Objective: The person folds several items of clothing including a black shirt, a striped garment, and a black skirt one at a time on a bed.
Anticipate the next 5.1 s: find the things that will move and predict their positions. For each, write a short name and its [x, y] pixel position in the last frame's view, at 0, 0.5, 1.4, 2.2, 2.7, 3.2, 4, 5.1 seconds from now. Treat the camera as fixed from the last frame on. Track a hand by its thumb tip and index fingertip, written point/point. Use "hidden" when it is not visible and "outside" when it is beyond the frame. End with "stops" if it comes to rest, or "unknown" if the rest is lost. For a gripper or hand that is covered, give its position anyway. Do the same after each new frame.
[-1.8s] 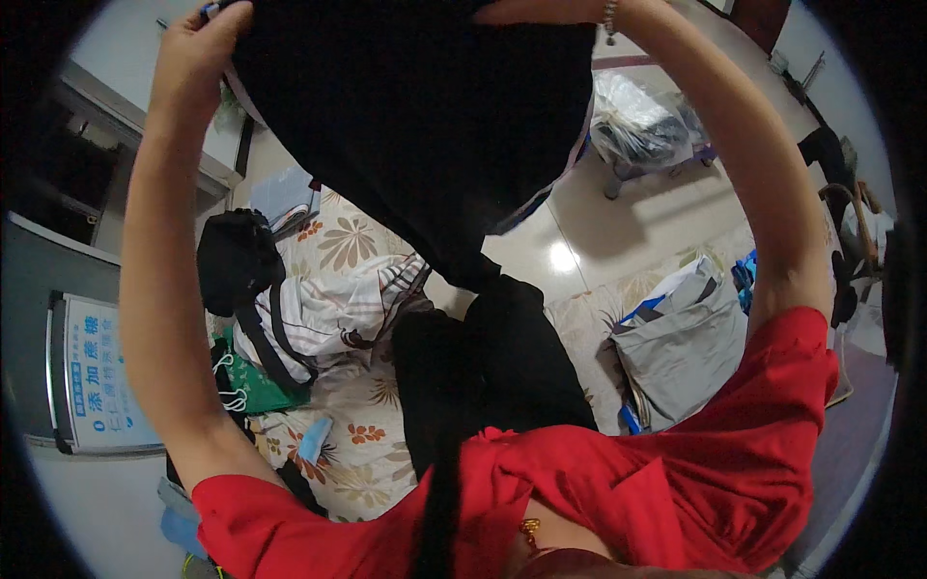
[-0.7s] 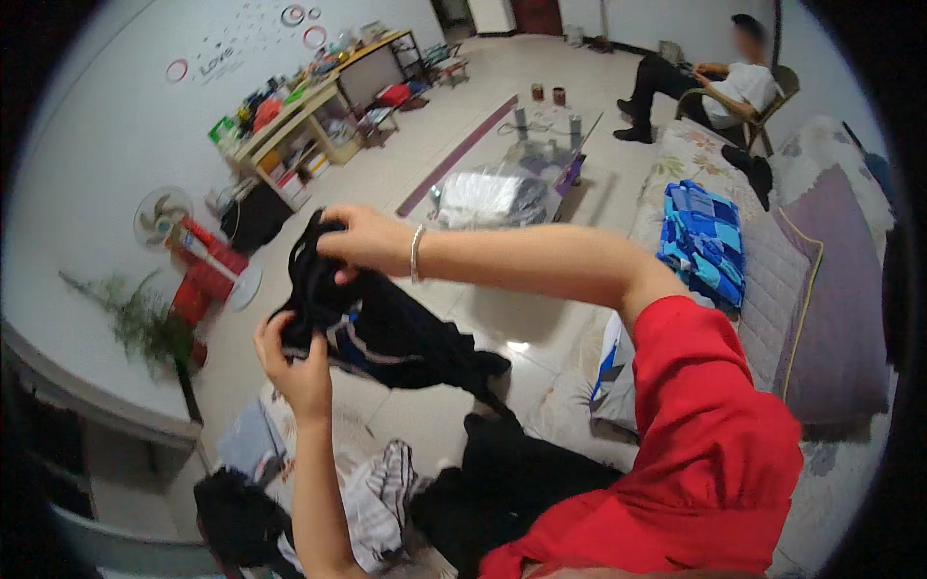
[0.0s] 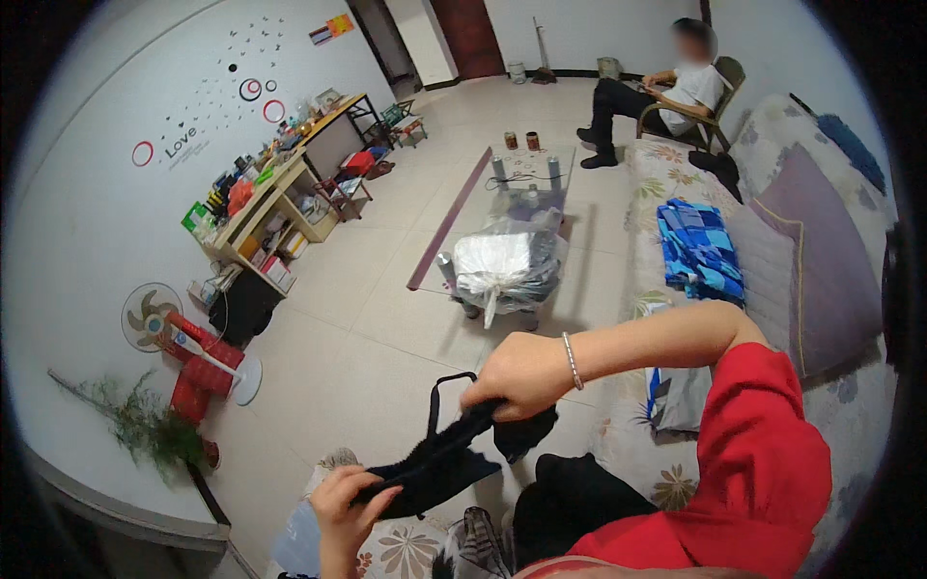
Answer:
dark navy trousers with side stripes: [442, 463] [544, 572] [566, 563] [540, 529] [528, 536] [558, 540] [552, 522] [555, 541]
left hand: [396, 488]/[374, 481] outside/[519, 577] outside [515, 537]/[507, 528] [478, 521]/[469, 512] [520, 563]/[520, 551] [541, 570]/[538, 556] [528, 557]/[525, 546]
right hand: [505, 415]/[475, 408] [587, 534]/[577, 532] outside [610, 254]/[565, 207] [549, 519]/[523, 512] [589, 545]/[589, 523] [678, 410]/[685, 380] [555, 539]/[539, 533]

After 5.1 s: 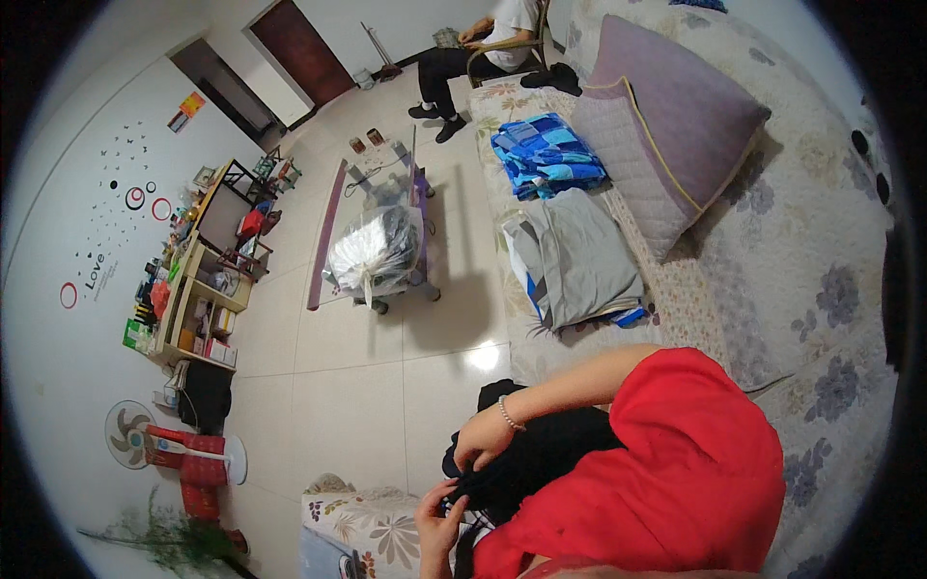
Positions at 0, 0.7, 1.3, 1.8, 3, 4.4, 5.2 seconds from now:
dark navy trousers with side stripes: [485, 475] [480, 445] [420, 467] [290, 418] [440, 449] [471, 448] [519, 449]
left hand: [466, 499]/[456, 489] [470, 510]/[463, 496] [356, 487]/[345, 476] [176, 419]/[154, 390] [286, 373]/[281, 387] [399, 460]/[412, 457] [454, 484]/[468, 480]
right hand: [482, 472]/[468, 473] [494, 487]/[489, 476] [416, 433]/[376, 441] [236, 361]/[198, 331] [438, 456]/[407, 441] [465, 458]/[439, 444] [568, 409]/[566, 411]

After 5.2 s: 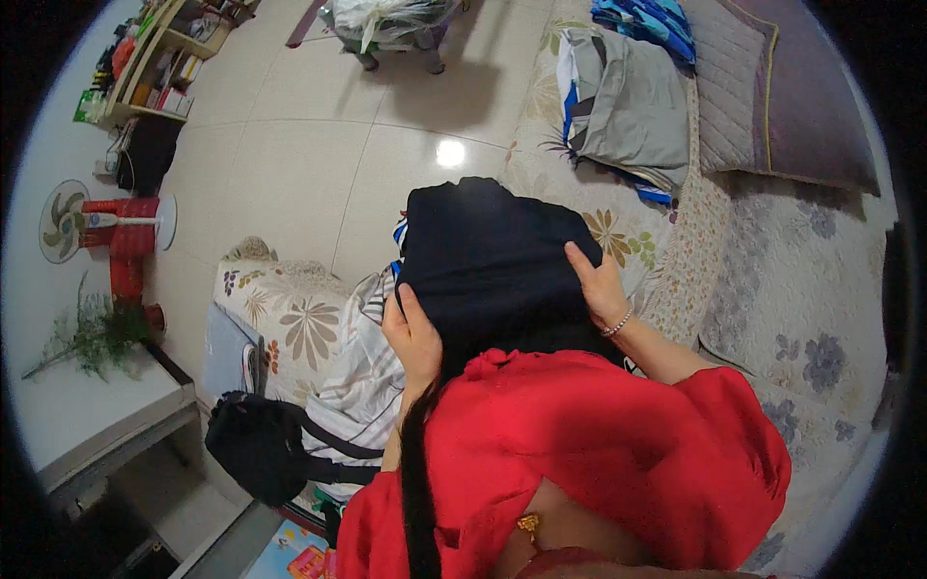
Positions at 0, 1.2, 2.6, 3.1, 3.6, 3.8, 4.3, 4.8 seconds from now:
dark navy trousers with side stripes: [495, 268] [292, 139] [504, 265] [468, 263] [465, 270] [467, 275] [475, 264] [564, 186]
left hand: [404, 285]/[419, 283] [150, 134]/[148, 105] [564, 235]/[561, 208] [512, 249]/[515, 231] [479, 300]/[451, 273] [507, 302]/[464, 268] [428, 280]/[405, 284] [516, 175]/[506, 172]
right hand: [568, 248]/[559, 249] outside [659, 242]/[654, 242] [434, 351]/[416, 309] [503, 328]/[492, 324] [479, 256]/[457, 243] [508, 277]/[524, 259] [641, 191]/[635, 133]

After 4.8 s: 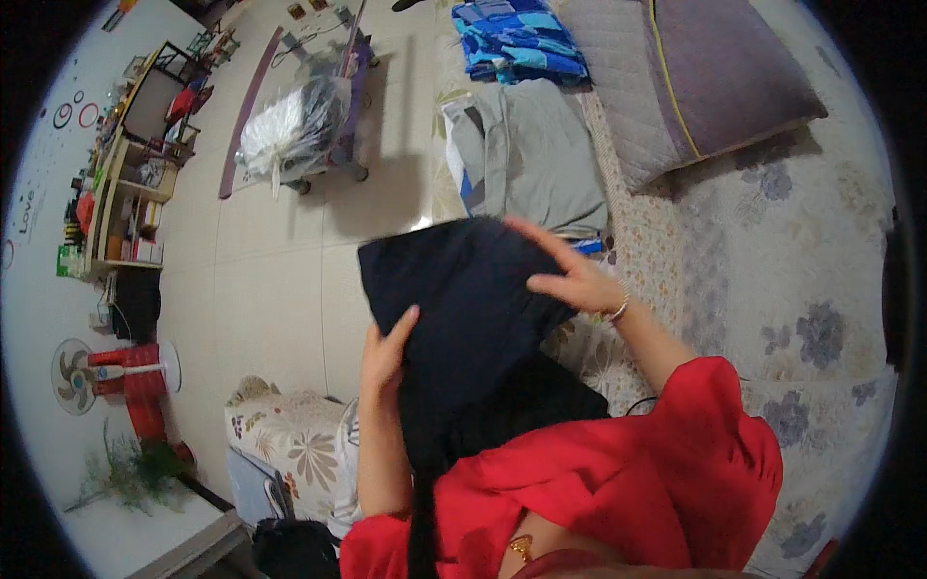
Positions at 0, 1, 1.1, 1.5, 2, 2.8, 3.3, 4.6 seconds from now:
dark navy trousers with side stripes: [463, 304] [519, 165] [525, 163] [518, 144] stops
left hand: [416, 310]/[414, 301] [522, 147]/[508, 118] [522, 147]/[507, 117] [419, 287]/[418, 251] outside outside [310, 428]/[289, 437] [413, 484]/[389, 481]
right hand: [535, 286]/[512, 223] [534, 173]/[536, 140] [534, 171]/[536, 137] [521, 159]/[516, 127] [441, 334]/[411, 333] [437, 334]/[414, 334] [434, 342]/[413, 335] [405, 325]/[404, 320]

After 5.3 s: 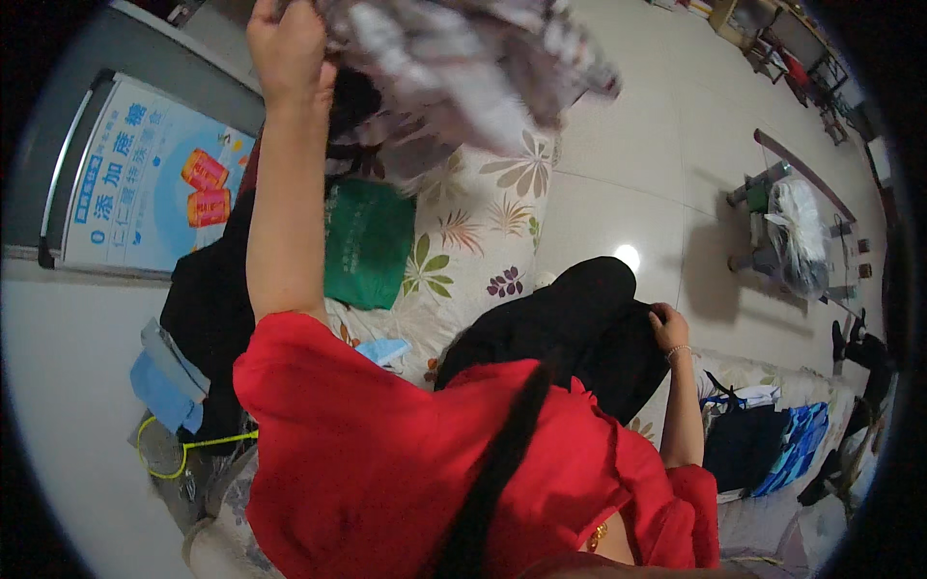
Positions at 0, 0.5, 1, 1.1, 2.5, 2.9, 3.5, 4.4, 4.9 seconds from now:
white striped garment: [456, 72] [653, 320] [644, 379] [648, 382] [697, 289] [777, 185] [813, 320] [643, 323] [565, 265]
left hand: outside [606, 371]/[624, 354] [555, 368]/[566, 345] [554, 350]/[565, 333] [747, 67]/[760, 92] unknown
right hand: [653, 309]/[654, 305] [701, 362]/[690, 342] [689, 477]/[681, 475] [696, 487]/[690, 480] [750, 406]/[754, 398] unknown

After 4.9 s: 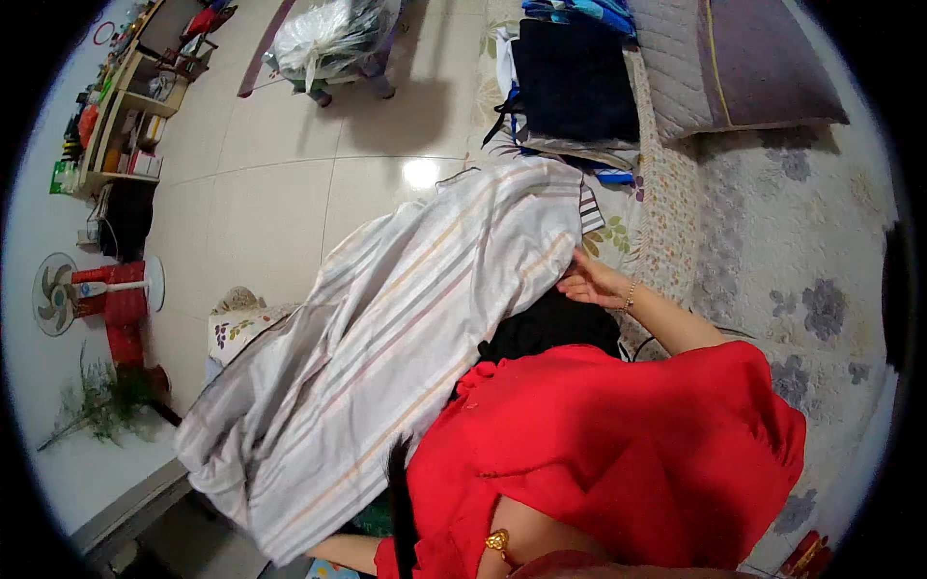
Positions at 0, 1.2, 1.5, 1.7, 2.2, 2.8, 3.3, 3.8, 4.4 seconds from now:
white striped garment: [384, 340] [193, 267] [217, 306] [364, 311] [409, 327] [411, 344] [441, 347] [421, 354] [410, 381]
left hand: [264, 527]/[260, 509] [146, 550]/[141, 535] [188, 564]/[186, 550] [311, 544]/[304, 529] [367, 514]/[366, 500] [335, 577]/[341, 577] [360, 562]/[366, 558] outside/[391, 578] [393, 575]/[406, 567]

